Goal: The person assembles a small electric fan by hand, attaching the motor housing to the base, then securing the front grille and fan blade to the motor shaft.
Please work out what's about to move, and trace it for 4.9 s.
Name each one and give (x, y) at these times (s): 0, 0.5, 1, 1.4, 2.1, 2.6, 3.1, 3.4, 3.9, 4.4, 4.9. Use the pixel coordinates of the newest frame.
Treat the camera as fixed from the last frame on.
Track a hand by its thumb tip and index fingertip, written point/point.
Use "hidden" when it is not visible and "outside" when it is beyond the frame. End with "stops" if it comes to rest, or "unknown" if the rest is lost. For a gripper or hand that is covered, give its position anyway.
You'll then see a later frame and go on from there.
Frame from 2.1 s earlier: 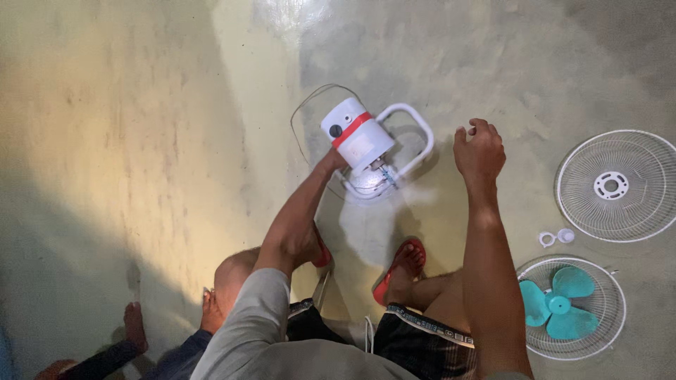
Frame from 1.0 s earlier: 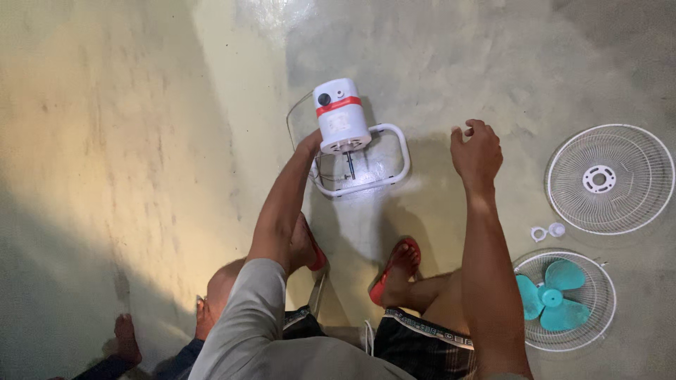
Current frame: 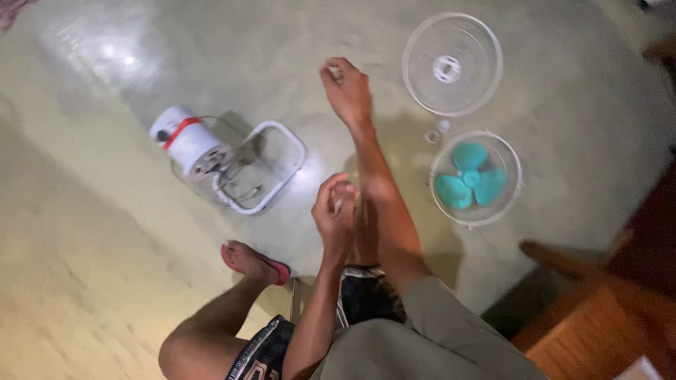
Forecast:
white wire rear grille with center hole: (448, 68) (448, 68) (448, 68) (448, 53) (443, 56) (409, 102) (292, 141) (229, 214) (247, 203) (232, 178) (223, 174)
left hand: (351, 192)/(346, 178) (442, 165)/(439, 151) (453, 167)/(452, 155) (456, 137)/(452, 127) (448, 137)/(443, 126) (427, 169)/(422, 156) (198, 285)/(126, 275) (162, 280)/(154, 242) (190, 234)/(194, 218) (182, 215)/(178, 199) (183, 209)/(179, 193)
right hand: (325, 69)/(326, 63) (410, 129)/(409, 123) (429, 104)/(430, 101) (441, 89)/(442, 90) (433, 96)/(433, 94) (432, 165)/(439, 147) (375, 168)/(374, 138) (321, 187)/(305, 162) (306, 169)/(312, 164) (293, 133)/(294, 127) (277, 126)/(274, 112)

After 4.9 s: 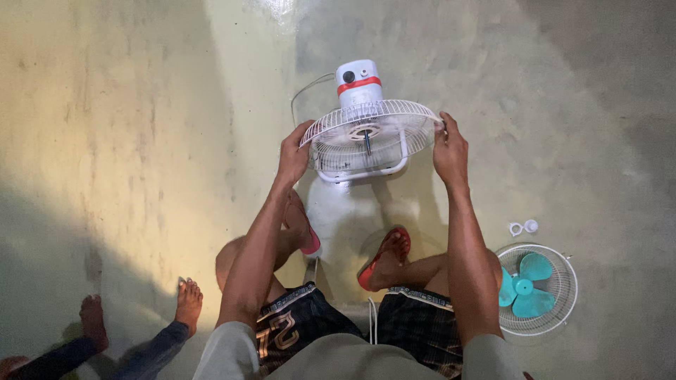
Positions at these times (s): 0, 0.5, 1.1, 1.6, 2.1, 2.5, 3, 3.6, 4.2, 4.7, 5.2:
left hand: (309, 138)/(315, 123) (310, 137)/(318, 121) (309, 137)/(318, 119) (309, 137)/(317, 118) (314, 132)/(318, 116) (320, 153)/(291, 141) (345, 136)/(361, 149) (347, 131)/(365, 140) (346, 128)/(367, 142) (355, 128)/(366, 143) (351, 128)/(354, 140)
right hand: (440, 125)/(443, 112) (442, 124)/(444, 108) (433, 131)/(449, 113) (379, 145)/(386, 133) (368, 142)/(379, 129) stops

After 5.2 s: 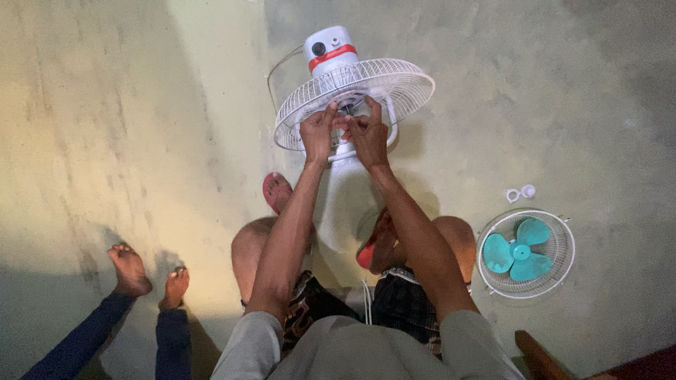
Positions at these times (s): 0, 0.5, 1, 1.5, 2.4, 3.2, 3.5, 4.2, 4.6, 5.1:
white wire rear grille with center hole: (349, 101) (350, 100) (351, 100) (349, 99) (336, 99) stops
left hand: (333, 104)/(339, 117) (335, 106)/(339, 115) (334, 103)/(328, 115) (333, 102)/(326, 113) (324, 130)/(326, 130) (274, 129)/(265, 121) (270, 128)/(267, 120) (271, 129)/(269, 120) (269, 129)/(267, 120) (270, 118)/(272, 105)
right hand: (348, 118)/(365, 98) (350, 118)/(367, 97) (350, 117)/(378, 91) (348, 121)/(375, 91) (354, 152)/(365, 132) (415, 97)/(428, 79) (421, 97)/(426, 84) (418, 95)/(425, 80) (413, 97)/(424, 80) (403, 100)/(428, 79)

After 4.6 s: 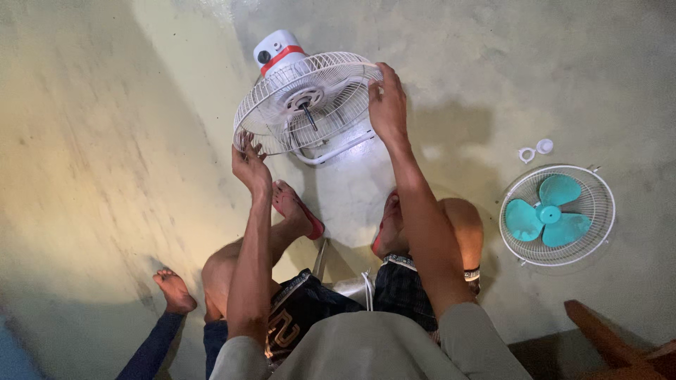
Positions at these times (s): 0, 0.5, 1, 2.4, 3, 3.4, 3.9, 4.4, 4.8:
white fan motor with red stripe on tubular stand: (296, 85) (296, 85) (296, 85) (284, 79) (292, 87) (291, 99) stops
white wire rear grille with center hole: (303, 100) (304, 100) (310, 100) (297, 86) (305, 101) stops
left hand: (248, 143)/(245, 135) (243, 133)/(243, 121) (251, 134)/(249, 118) (244, 121)/(240, 111) (254, 138)/(246, 125) (252, 136)/(243, 123) (262, 136)/(240, 124) (253, 139)/(215, 124) (257, 141)/(214, 121)
right hand: (372, 83)/(380, 63) (368, 87)/(388, 60) (328, 117)/(330, 117) (317, 114)/(318, 122) (327, 128)/(330, 135) (322, 114)/(325, 89) (322, 116)/(328, 90) stops

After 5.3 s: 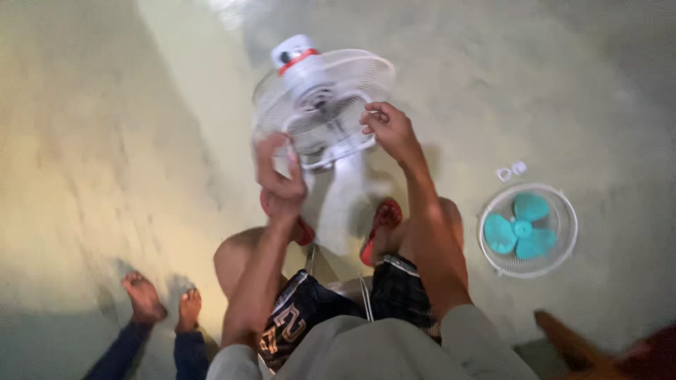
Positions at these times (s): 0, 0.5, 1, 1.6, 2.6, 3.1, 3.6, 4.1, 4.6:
white plastic ring lock nut: (504, 174) (504, 174) (504, 174) hidden (505, 148) (451, 172) (369, 177) (370, 174) (350, 167)
left hand: (291, 154)/(284, 140) (494, 206)/(500, 187) (501, 248)/(499, 243) (509, 242)/(496, 239) (526, 215)/(520, 197) (360, 210)/(364, 203) (349, 181)/(359, 160) (353, 181)/(358, 159) (335, 175)/(331, 165)
right hand: (367, 116)/(366, 107) (478, 204)/(475, 201) (494, 195)/(501, 189) (490, 181)/(493, 172) (501, 167)/(513, 135) (462, 197)/(459, 150) (362, 199)/(371, 164) (360, 199)/(385, 149) (346, 180)/(357, 150)

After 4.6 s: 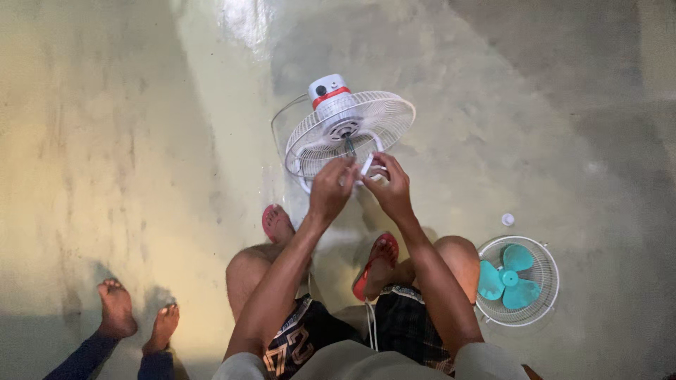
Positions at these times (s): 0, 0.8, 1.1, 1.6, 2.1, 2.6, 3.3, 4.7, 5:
white plastic ring lock nut: (367, 165) (363, 139) (359, 137) (354, 134) stops
left hand: (356, 166)/(354, 158) (269, 125)/(267, 118) (279, 119)/(279, 111) (284, 105)/(301, 106) (296, 98)/(317, 97) (300, 94)/(317, 91) (304, 90)/(321, 91) stops
right hand: (361, 175)/(375, 152) (353, 143)/(373, 138) (350, 141)/(368, 135) (351, 145)/(366, 136) (346, 144)/(365, 134) (340, 142)/(360, 131) (338, 145)/(361, 137) stops

